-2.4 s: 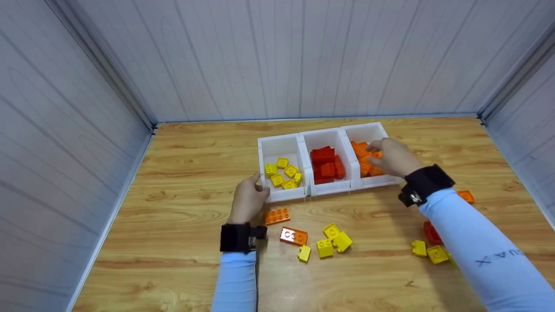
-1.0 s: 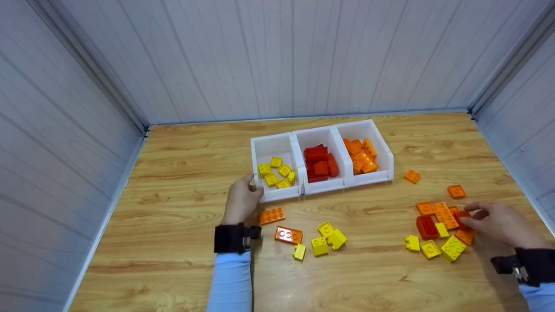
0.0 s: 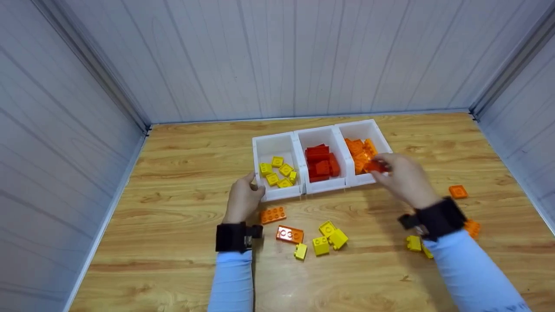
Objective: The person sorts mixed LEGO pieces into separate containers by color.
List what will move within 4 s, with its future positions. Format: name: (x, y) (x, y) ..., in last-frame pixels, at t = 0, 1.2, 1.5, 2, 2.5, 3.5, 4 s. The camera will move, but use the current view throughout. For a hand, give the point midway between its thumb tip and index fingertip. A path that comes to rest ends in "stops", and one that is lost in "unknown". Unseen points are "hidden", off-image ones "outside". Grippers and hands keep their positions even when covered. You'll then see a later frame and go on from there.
red LEGO brick: (375, 166) (325, 170) stops
orange rectangular LEGO plate: (446, 216) (446, 216) (445, 214) (444, 211) (438, 207) (416, 164) (366, 133)
right hand: (368, 166) (352, 165) (401, 179) (441, 208) (435, 207) (412, 161) (366, 132)

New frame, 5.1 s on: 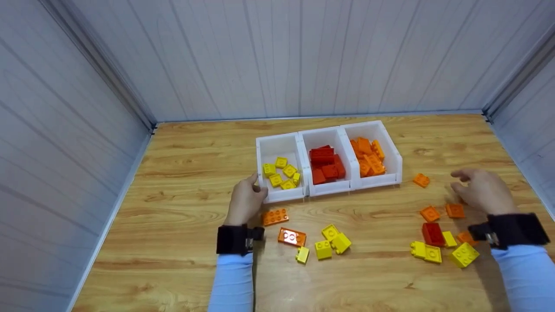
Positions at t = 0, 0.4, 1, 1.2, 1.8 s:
orange square LEGO plate: hidden (468, 196) (457, 180) (432, 161) (374, 154)

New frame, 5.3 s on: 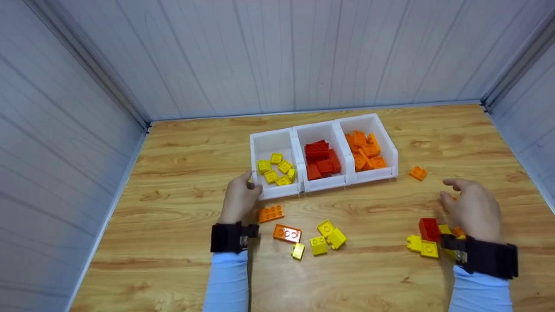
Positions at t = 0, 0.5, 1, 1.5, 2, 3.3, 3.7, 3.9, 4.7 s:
orange square LEGO plate: hidden (450, 203) (446, 202) (443, 191) (399, 155) (371, 151) stops
orange rectangular LEGO plate: (459, 232) (459, 232) (459, 232) (459, 232) (459, 232) (459, 232) (459, 232) (459, 232) (458, 219)
right hand: (438, 187) (446, 198) (439, 199) (432, 187) (389, 153) (390, 138) (447, 185) (458, 208) (458, 215)

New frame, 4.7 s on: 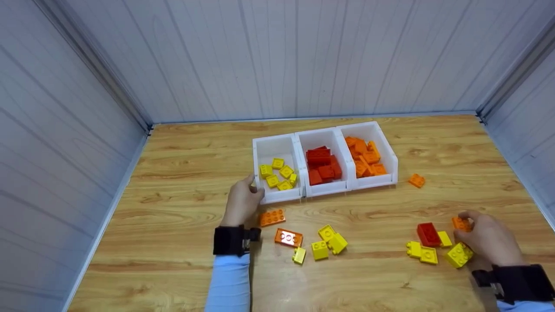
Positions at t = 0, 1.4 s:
orange rectangular LEGO plate: (462, 224) (357, 144)
right hand: (456, 223) (354, 143)

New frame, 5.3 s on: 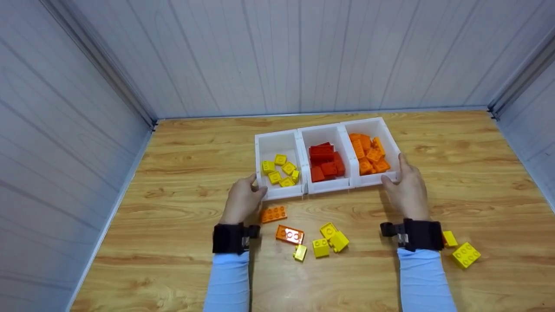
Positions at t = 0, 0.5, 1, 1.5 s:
orange rectangular LEGO plate: (273, 214) (273, 214) (283, 216) (312, 183)
left hand: (260, 180) (266, 211) (274, 220) (296, 195)

